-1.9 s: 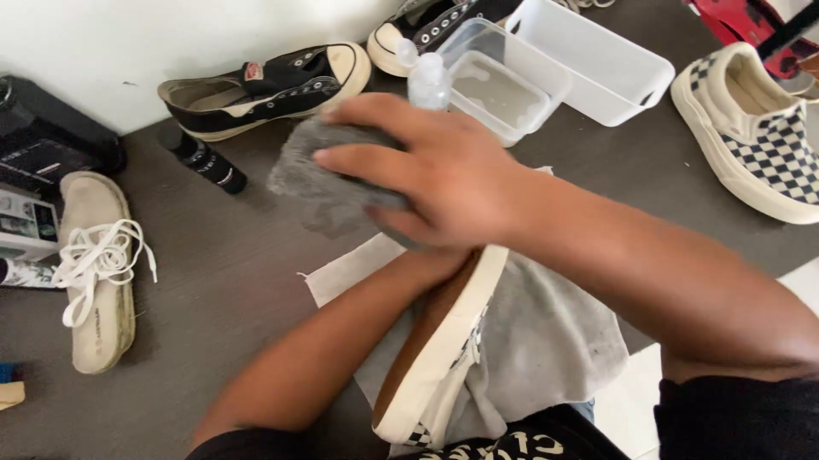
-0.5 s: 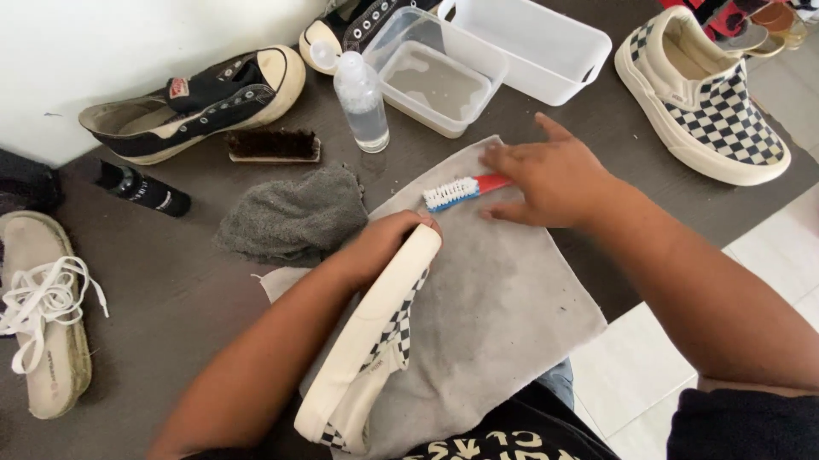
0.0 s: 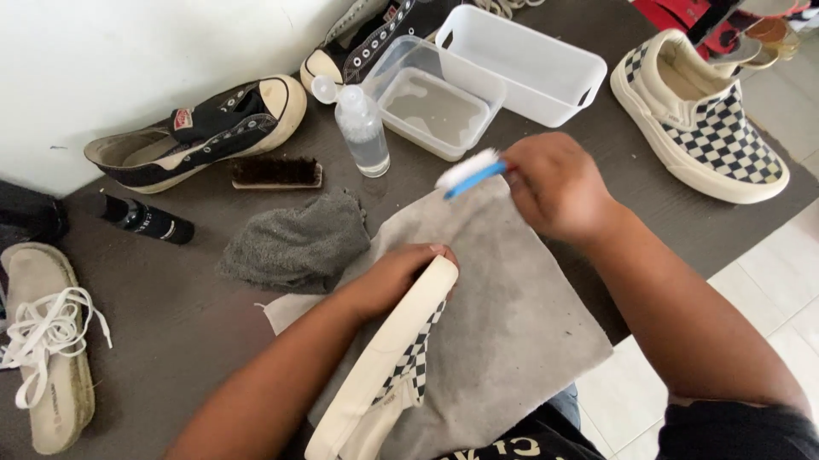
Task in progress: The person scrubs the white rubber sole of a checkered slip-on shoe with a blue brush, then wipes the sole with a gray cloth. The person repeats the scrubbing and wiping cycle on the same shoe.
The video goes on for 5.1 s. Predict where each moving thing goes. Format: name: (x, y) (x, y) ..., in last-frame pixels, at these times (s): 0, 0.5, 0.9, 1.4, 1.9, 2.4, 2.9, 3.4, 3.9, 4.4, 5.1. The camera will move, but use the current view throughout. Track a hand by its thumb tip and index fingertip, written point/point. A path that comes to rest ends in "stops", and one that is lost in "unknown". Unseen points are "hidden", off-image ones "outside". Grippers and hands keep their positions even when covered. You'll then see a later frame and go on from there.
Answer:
blue brush with red handle: (493, 169) (485, 83) (435, 84) (431, 98) (429, 94) (453, 92) (457, 103) stops
checkered slip-on shoe: (386, 364) (387, 357) (395, 351) (398, 345) (395, 346) (388, 347) (386, 348) (392, 353) stops
left hand: (449, 252)/(458, 282) (442, 246)/(451, 275) (446, 246)/(448, 279) (447, 245)/(448, 276) (447, 244)/(447, 273) (447, 237)/(448, 278) (445, 231)/(450, 272) (453, 244)/(453, 277) (441, 234)/(461, 273) stops
right hand: (509, 172)/(500, 161) (500, 95)/(496, 69) (454, 98)/(447, 85) (449, 105)/(445, 101) (449, 102)/(442, 95) (468, 111)/(463, 89) (472, 123)/(466, 102) (472, 121)/(465, 102) stops

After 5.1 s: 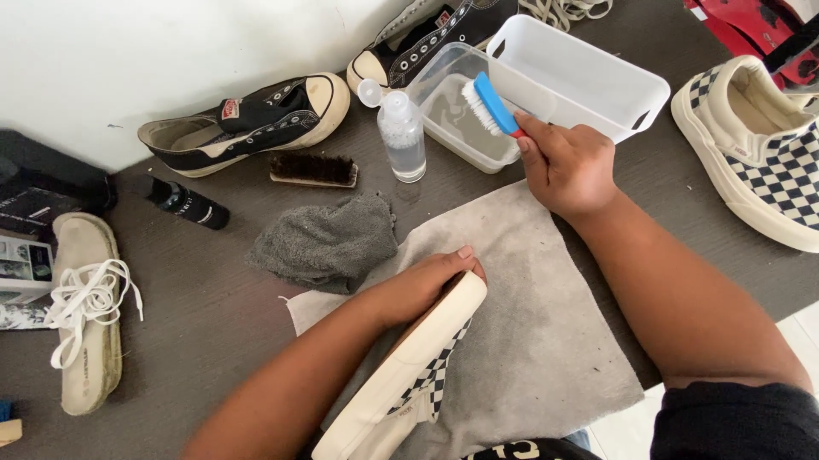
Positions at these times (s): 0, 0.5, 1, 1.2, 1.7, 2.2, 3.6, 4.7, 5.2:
blue brush with red handle: (507, 120) (513, 116) (511, 118) (516, 118) (559, 81) (505, 99) (499, 305) (492, 312) (506, 268)
right hand: (525, 138)/(517, 116) (531, 130)/(529, 112) (522, 135)/(525, 114) (529, 132)/(526, 116) (579, 105)/(560, 73) (529, 119)/(519, 96) (481, 251)/(500, 267) (472, 261)/(490, 272) (511, 217)/(523, 235)

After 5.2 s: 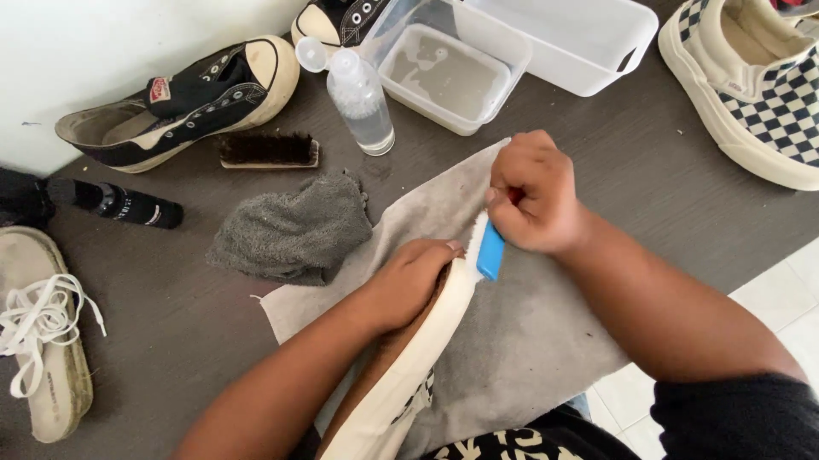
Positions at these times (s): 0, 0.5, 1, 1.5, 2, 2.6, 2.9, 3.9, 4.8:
blue brush with red handle: (490, 243) (488, 294) (478, 325) (496, 265) (493, 267) (488, 273) (484, 257) stops
right hand: (491, 186)/(506, 204) (480, 246)/(491, 246) (470, 274)/(486, 271) (480, 209)/(502, 217) (467, 221)/(486, 225) (467, 224)/(487, 235) (464, 224)/(481, 232) (477, 204)/(492, 216) (472, 207)/(482, 217)

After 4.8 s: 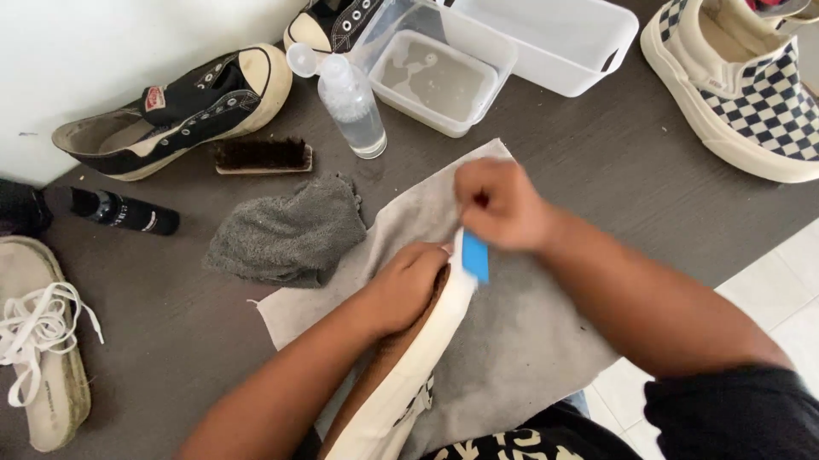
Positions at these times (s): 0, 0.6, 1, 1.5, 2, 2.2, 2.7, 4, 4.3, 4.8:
blue brush with red handle: (475, 250) (481, 288) (478, 248) (485, 298) (480, 307) (482, 256) (467, 359) (468, 318) (466, 306) (464, 272)
left hand: (449, 239)/(447, 279) (447, 242)/(446, 281) (447, 241)/(451, 281) (446, 247)/(450, 285) (440, 250)/(446, 286) (441, 243)/(449, 277) (435, 248)/(445, 280) (440, 241)/(450, 277) (448, 260)/(446, 285) (446, 246)/(455, 283)
right hand: (464, 206)/(474, 215) (454, 239)/(465, 250) (460, 199)/(477, 209) (455, 250)/(466, 262) (456, 253)/(467, 261) (470, 207)/(486, 215) (444, 298)/(464, 299) (439, 265)/(455, 275) (437, 253)/(458, 259) (456, 223)/(468, 232)

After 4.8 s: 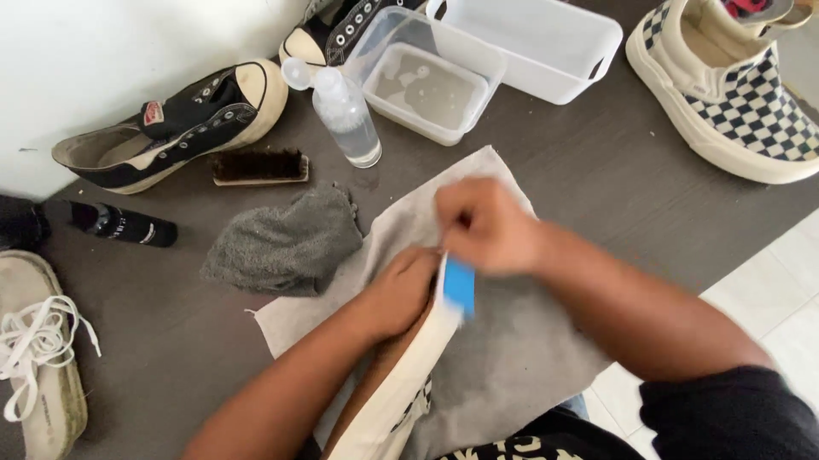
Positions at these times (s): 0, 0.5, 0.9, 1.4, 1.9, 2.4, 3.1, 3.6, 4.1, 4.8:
blue brush with red handle: (458, 277) (466, 264) (470, 255) (471, 313) (471, 303) (473, 268) (471, 280) (472, 309) (468, 321) (476, 302)
left hand: (440, 252)/(451, 289) (441, 247)/(441, 282) (442, 245)/(446, 281) (431, 251)/(443, 283) (433, 252)/(441, 285) (437, 247)/(447, 278) (433, 248)/(444, 278) (437, 249)/(444, 284) (424, 261)/(434, 292) (436, 258)/(438, 288)
right hand: (450, 229)/(462, 237) (455, 218)/(473, 226) (463, 208)/(480, 219) (443, 265)/(451, 273) (451, 248)/(464, 261) (475, 216)/(492, 223) (471, 229)/(487, 231) (453, 252)/(477, 262) (436, 263)/(465, 265) (437, 248)/(469, 254)

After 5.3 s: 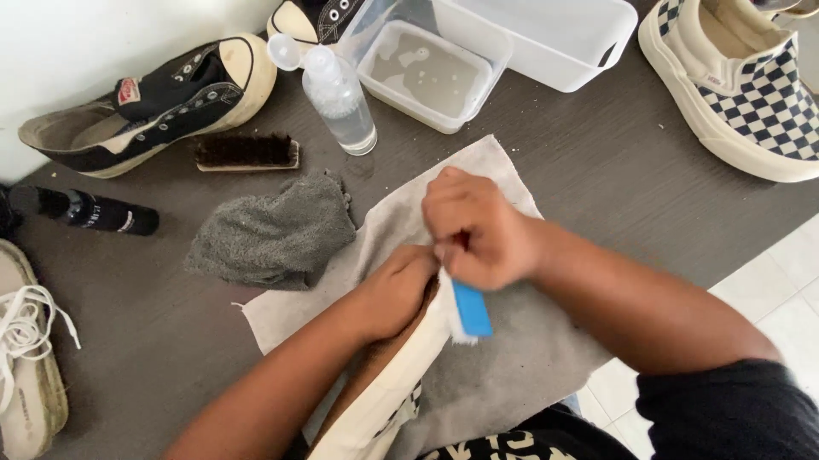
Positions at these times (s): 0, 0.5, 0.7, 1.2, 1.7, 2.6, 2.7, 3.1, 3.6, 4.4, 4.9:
blue brush with red handle: (468, 302) (467, 245) (460, 315) (459, 267) (463, 285) (456, 322) (460, 255) (453, 273) (462, 288) (472, 276) (477, 255)
checkered slip-on shoe: (388, 368) (393, 368) (391, 366) (396, 363) (398, 363) (392, 359) (395, 359) (392, 360) (396, 355) stops
left hand: (431, 253)/(434, 289) (431, 243)/(439, 282) (427, 242)/(434, 279) (430, 241)/(441, 281) (426, 240)/(434, 274) (424, 248)/(435, 276) (420, 238)/(442, 273) (429, 243)/(443, 277) (426, 240)/(437, 277) (434, 232)/(437, 271) (435, 239)/(440, 276)
right hand: (430, 247)/(460, 252) (457, 189)/(477, 206) (435, 251)/(450, 262) (459, 213)/(469, 226) (445, 240)/(456, 246) (433, 260)/(452, 270) (463, 209)/(475, 218) (455, 218)/(470, 229) (442, 230)/(468, 235) (458, 210)/(477, 226) (469, 198)/(483, 212)

